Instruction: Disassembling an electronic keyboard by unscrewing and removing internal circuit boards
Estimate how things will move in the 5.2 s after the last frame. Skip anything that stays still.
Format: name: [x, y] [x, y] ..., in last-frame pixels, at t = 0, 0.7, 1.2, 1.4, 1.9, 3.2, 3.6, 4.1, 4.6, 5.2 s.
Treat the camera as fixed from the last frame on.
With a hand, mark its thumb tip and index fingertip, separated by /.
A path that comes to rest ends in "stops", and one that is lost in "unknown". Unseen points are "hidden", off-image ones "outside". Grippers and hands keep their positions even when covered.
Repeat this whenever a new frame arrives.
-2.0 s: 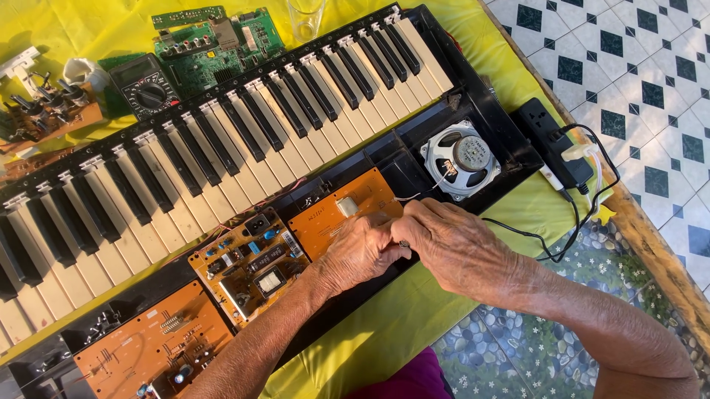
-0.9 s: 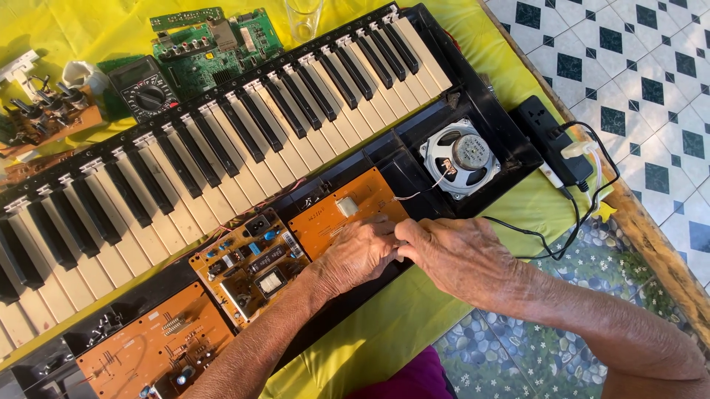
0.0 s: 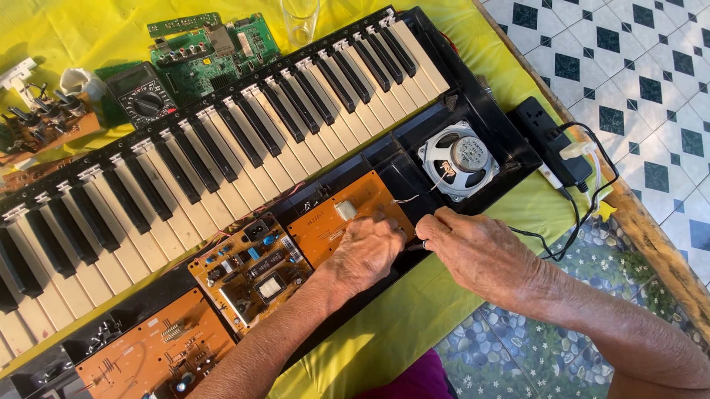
left hand: [384, 260]/[387, 256] [383, 255]/[387, 252] [391, 249]/[392, 254] [391, 245]/[389, 255] [388, 245]/[389, 249] [388, 247]/[389, 244] [394, 252]/[397, 250] [391, 244]/[388, 248] [390, 248]/[386, 246] [382, 249]/[386, 245]

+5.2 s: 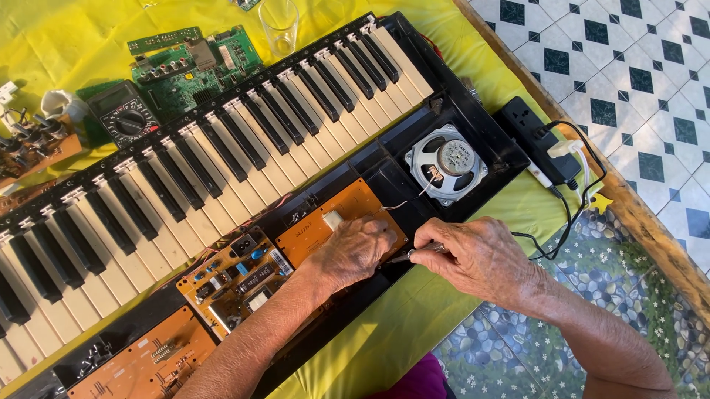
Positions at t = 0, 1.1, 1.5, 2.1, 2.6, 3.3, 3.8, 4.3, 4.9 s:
clear-handled screwdriver: [417, 253] [416, 248] [416, 246] [418, 223] [362, 245] [317, 288] [298, 302] [276, 307] [293, 304]
left hand: [375, 257]/[378, 253] [382, 262]/[376, 264] [378, 259]/[374, 258] [388, 239]/[395, 237] [365, 259]/[370, 262] [334, 301]/[343, 302] [319, 312]/[330, 314] [304, 319]/[316, 310] [315, 308]/[324, 298]
right hand: [416, 250]/[421, 249] [409, 246]/[416, 244] [414, 244]/[420, 242] [415, 250]/[420, 211] [387, 262]/[387, 260] [383, 258]/[388, 258] [386, 260]/[385, 253] [384, 256]/[390, 253] [340, 214]/[337, 217]

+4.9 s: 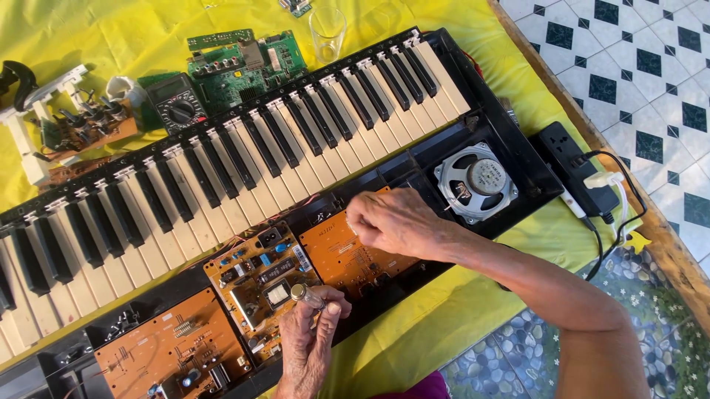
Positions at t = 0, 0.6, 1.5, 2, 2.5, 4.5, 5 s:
clear-handled screwdriver: [311, 298] [350, 270] [471, 244] [473, 243] [470, 243] hidden hidden
left hand: [331, 305]/[341, 297] [363, 291]/[367, 278] [432, 248]/[438, 247] [433, 252]/[438, 247] [451, 253]/[441, 250] [442, 242]/[453, 235] [446, 235]/[450, 224]
right hand: [364, 218]/[361, 220] [370, 284]/[358, 260] [455, 251]/[453, 238] [452, 249]/[455, 239] [478, 253]/[470, 223] unknown

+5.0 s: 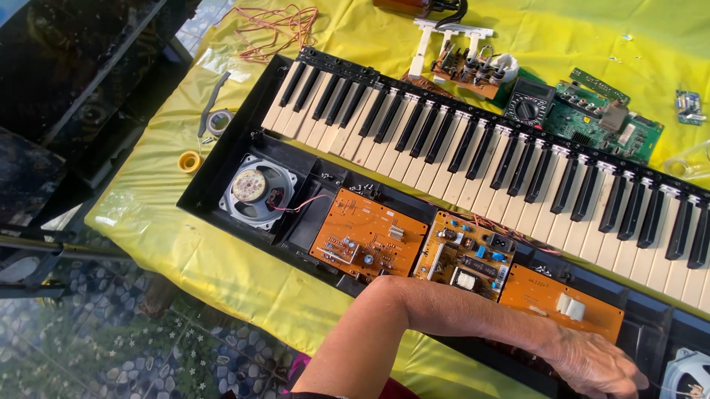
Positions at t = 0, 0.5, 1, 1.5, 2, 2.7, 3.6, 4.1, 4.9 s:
left hand: outside [598, 397]/outside [603, 398]/[615, 397] [594, 389]/[613, 393] [611, 396]/[613, 391] [616, 395]/[608, 391] [611, 394]/[611, 388] outside/[605, 393] [560, 271]/[560, 272]

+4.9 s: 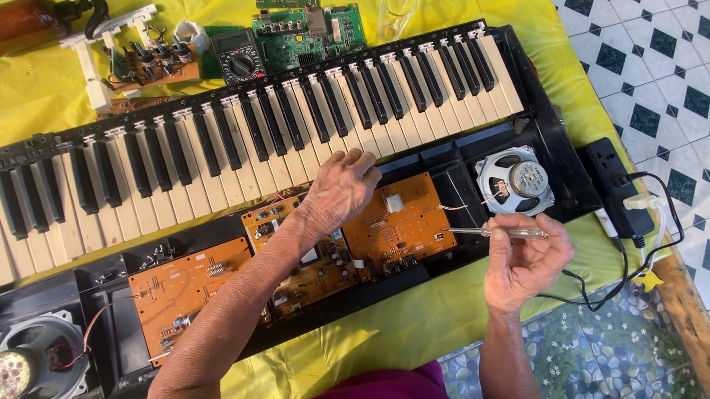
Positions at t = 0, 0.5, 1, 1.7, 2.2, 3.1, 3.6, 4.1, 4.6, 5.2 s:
clear-handled screwdriver: [508, 233] [407, 268] [383, 276] [388, 279] [384, 292] [379, 304] [370, 307] [371, 303] [381, 298] [391, 285]
left hand: [369, 182]/[368, 183] [377, 272]/[382, 265] [372, 282]/[368, 274] [383, 284]/[379, 275] [384, 279]/[367, 286] [375, 288]/[359, 294] [370, 286]/[371, 285] [374, 285]/[370, 286] [369, 281]/[364, 286] [374, 279]/[364, 270]
right hand: [499, 227]/[543, 217] [393, 275]/[393, 259] [368, 284]/[370, 265] [372, 298]/[392, 264] [372, 309]/[385, 273] [369, 310]/[377, 292] [373, 305]/[372, 294] [379, 302]/[374, 294] [381, 303]/[388, 278] [379, 298]/[386, 277]

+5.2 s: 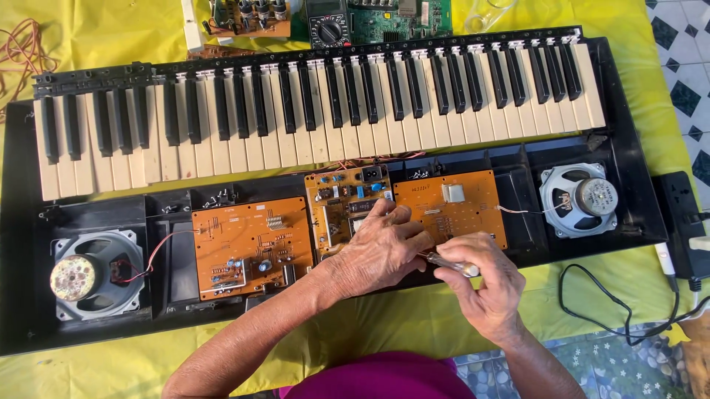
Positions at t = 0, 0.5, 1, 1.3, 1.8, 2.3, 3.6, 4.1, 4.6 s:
clear-handled screwdriver: [450, 264] [450, 266] [444, 261] [446, 260] [440, 255] [445, 259] [437, 251] [481, 239] hidden
left hand: [421, 259]/[416, 248] [394, 264]/[394, 266] [399, 289]/[386, 272] [399, 287]/[385, 274] [385, 267]/[387, 263] [388, 248]/[385, 253] [385, 246]/[385, 246] [343, 216]/[346, 198] [348, 251]/[343, 214]
right hand: [436, 273]/[446, 255] [439, 274]/[444, 256] [432, 269]/[439, 252] [435, 269]/[440, 252] [431, 264]/[434, 247] [433, 264]/[438, 251] [428, 255]/[434, 242] [471, 236]/[468, 232] [384, 212]/[382, 199]

